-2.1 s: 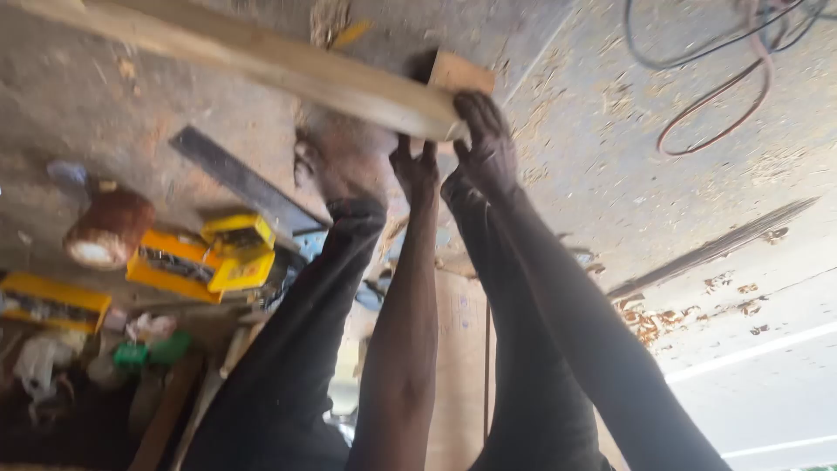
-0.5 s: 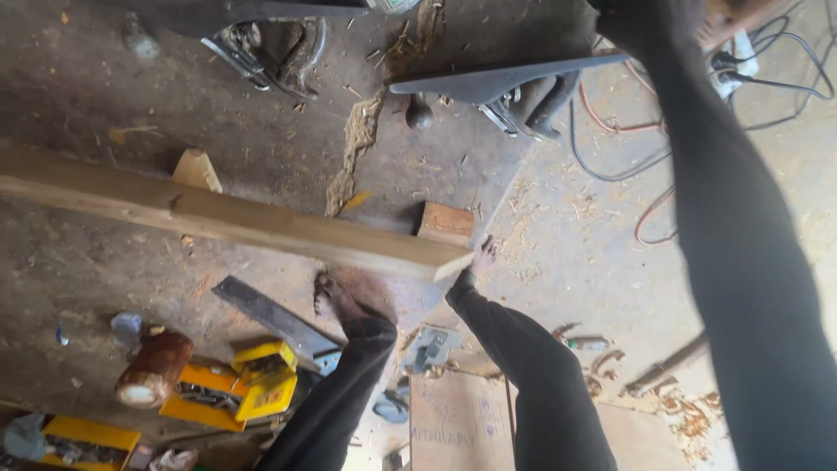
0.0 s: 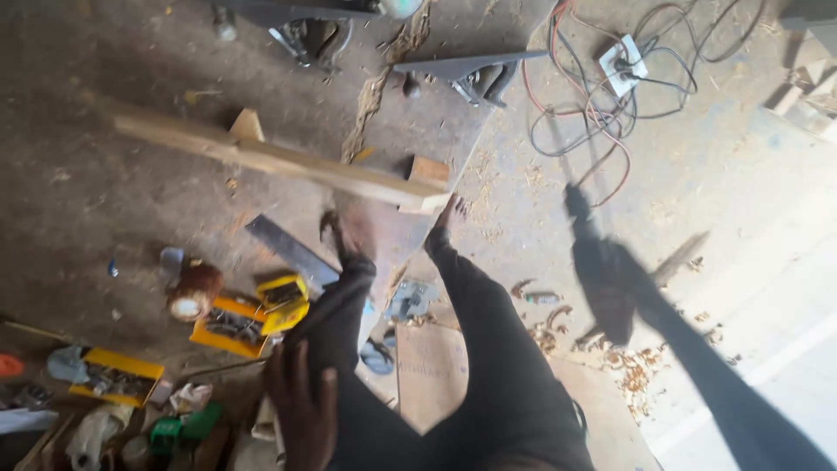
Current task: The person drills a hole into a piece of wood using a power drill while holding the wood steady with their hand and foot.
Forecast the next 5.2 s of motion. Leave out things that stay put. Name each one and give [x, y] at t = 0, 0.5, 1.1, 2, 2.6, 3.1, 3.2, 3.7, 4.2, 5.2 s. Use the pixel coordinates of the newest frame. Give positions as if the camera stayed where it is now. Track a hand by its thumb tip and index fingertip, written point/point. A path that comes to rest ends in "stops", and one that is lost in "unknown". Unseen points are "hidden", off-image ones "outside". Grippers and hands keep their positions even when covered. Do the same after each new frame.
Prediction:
orange corded power drill: [604, 277] [567, 434] outside outside outside outside outside outside outside [462, 331]
left hand: [329, 376]/[301, 348] [306, 397]/[290, 364] [283, 424]/[284, 403] outside outside outside outside/[494, 470] outside/[430, 448] [452, 403]/[449, 397] [499, 376]/[446, 321]
right hand: [581, 250]/[583, 234] [556, 437]/[560, 394] outside [539, 449]/[524, 427] [815, 434]/[822, 418] [757, 379]/[741, 359] [810, 396]/[817, 385] [656, 372]/[663, 355] outside [451, 377]/[485, 345]

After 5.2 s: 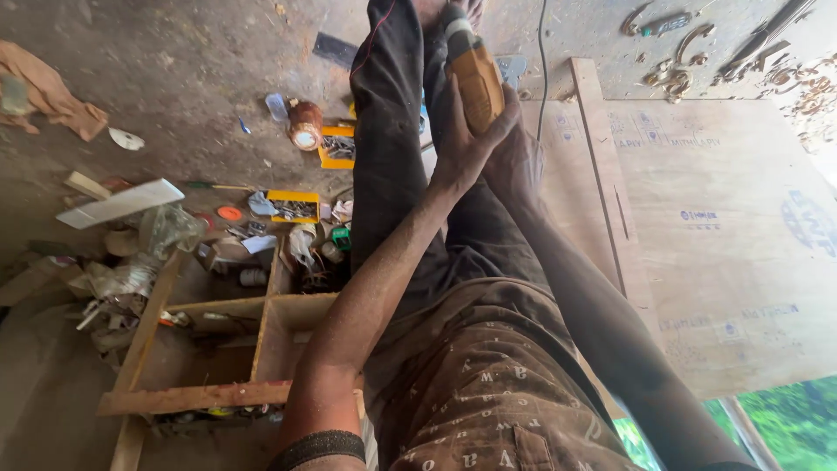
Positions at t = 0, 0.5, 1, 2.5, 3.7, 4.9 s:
orange corded power drill: [475, 79] [474, 37] [221, 344] [385, 189] [470, 59] [463, 54]
left hand: [515, 114]/[457, 73] [505, 63]/[448, 31] [254, 353]/[259, 342] [357, 162]/[376, 162] [500, 82]/[443, 47] [493, 78]/[437, 38]
right hand: [478, 136]/[513, 88] [486, 86]/[512, 45] [249, 375]/[234, 337] [395, 239]/[410, 196] [470, 110]/[507, 68] [473, 98]/[500, 63]

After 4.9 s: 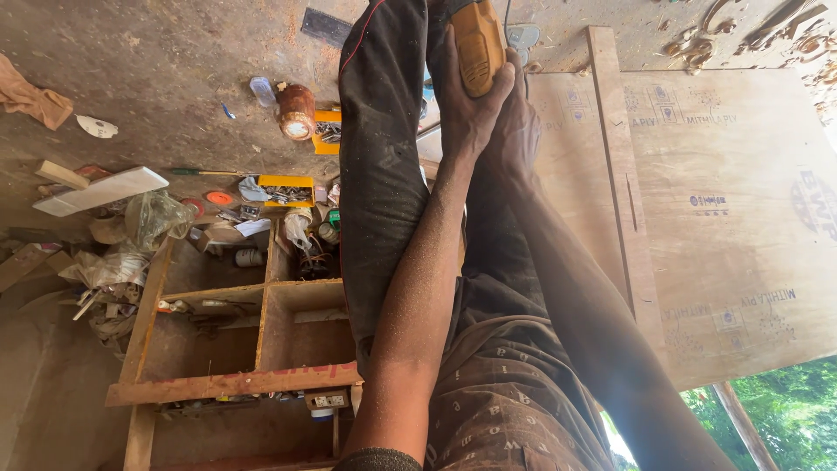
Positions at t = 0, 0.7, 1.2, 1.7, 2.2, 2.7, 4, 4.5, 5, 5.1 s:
orange corded power drill: [476, 42] [472, 41] [465, 39] [459, 40] [455, 41] [452, 42] [451, 39] stops
left hand: [510, 69]/[449, 23] [503, 66]/[445, 24] [493, 63]/[436, 26] [487, 64]/[430, 28] [484, 61]/[427, 28] [480, 62]/[426, 31] [470, 55]/[421, 34] [489, 60]/[432, 22] [483, 55]/[428, 22] [483, 55]/[428, 21]
right hand: [486, 89]/[515, 50] [482, 88]/[512, 45] [481, 86]/[506, 40] [473, 87]/[506, 36] [474, 83]/[499, 34] [473, 90]/[501, 35] [470, 85]/[487, 26] [461, 89]/[499, 39] [456, 89]/[494, 38] [459, 83]/[492, 37]

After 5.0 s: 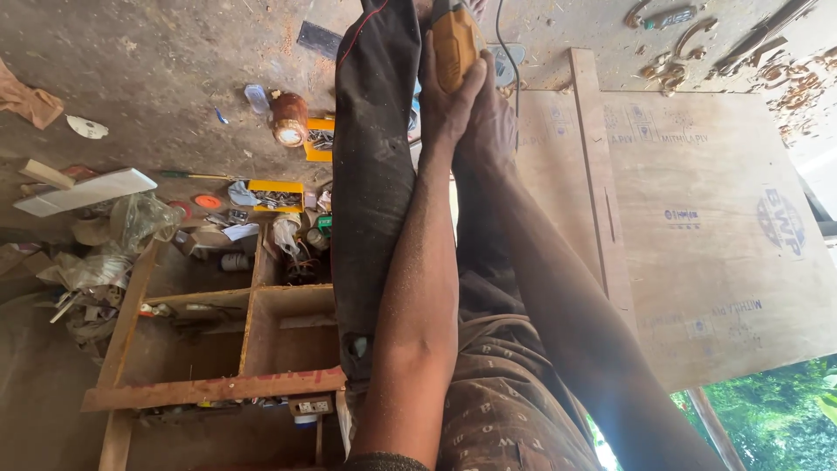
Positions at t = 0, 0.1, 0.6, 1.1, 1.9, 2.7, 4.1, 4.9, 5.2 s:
left hand: [481, 65]/[428, 32] [481, 64]/[428, 31] [474, 63]/[428, 35] [469, 59]/[424, 36] [479, 63]/[426, 33] [476, 64]/[423, 34] [462, 62]/[417, 40] [480, 56]/[426, 15] [479, 55]/[425, 16]

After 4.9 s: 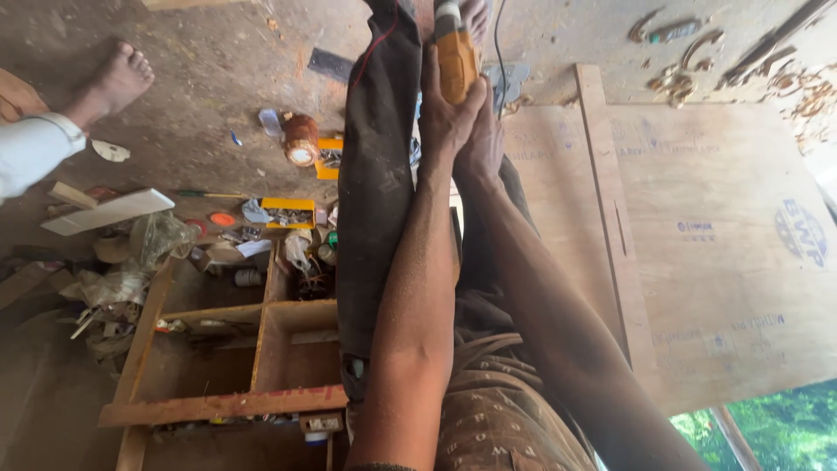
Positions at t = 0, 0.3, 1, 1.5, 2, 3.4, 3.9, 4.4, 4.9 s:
left hand: [481, 82]/[430, 45] [480, 81]/[429, 46] [476, 80]/[428, 53] [466, 74]/[424, 58] [481, 89]/[431, 59] [467, 75]/[424, 55] [466, 73]/[422, 55] [460, 68]/[423, 56] [474, 78]/[424, 53]
right hand: [449, 107]/[486, 70] [448, 112]/[484, 74] [449, 110]/[478, 71] [456, 107]/[478, 59] [452, 121]/[491, 78] [459, 110]/[489, 55] [460, 108]/[485, 50] [457, 104]/[479, 45] [461, 110]/[488, 65]

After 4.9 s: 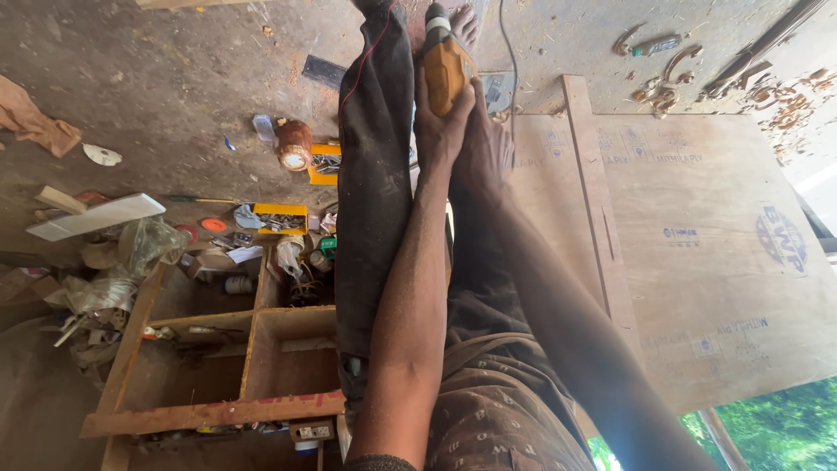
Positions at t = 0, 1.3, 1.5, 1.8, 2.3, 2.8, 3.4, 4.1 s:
left hand: [470, 89]/[420, 66] [475, 79]/[426, 53] [470, 79]/[425, 54] [468, 79]/[423, 56] [467, 78]/[419, 57] [462, 73]/[418, 56] [469, 94]/[418, 67] [474, 86]/[423, 56]
right hand: [456, 120]/[482, 77] [453, 115]/[487, 70] [456, 115]/[486, 68] [451, 115]/[483, 66] [452, 117]/[483, 62] [450, 106]/[474, 56] [445, 125]/[479, 77] [441, 118]/[480, 76]

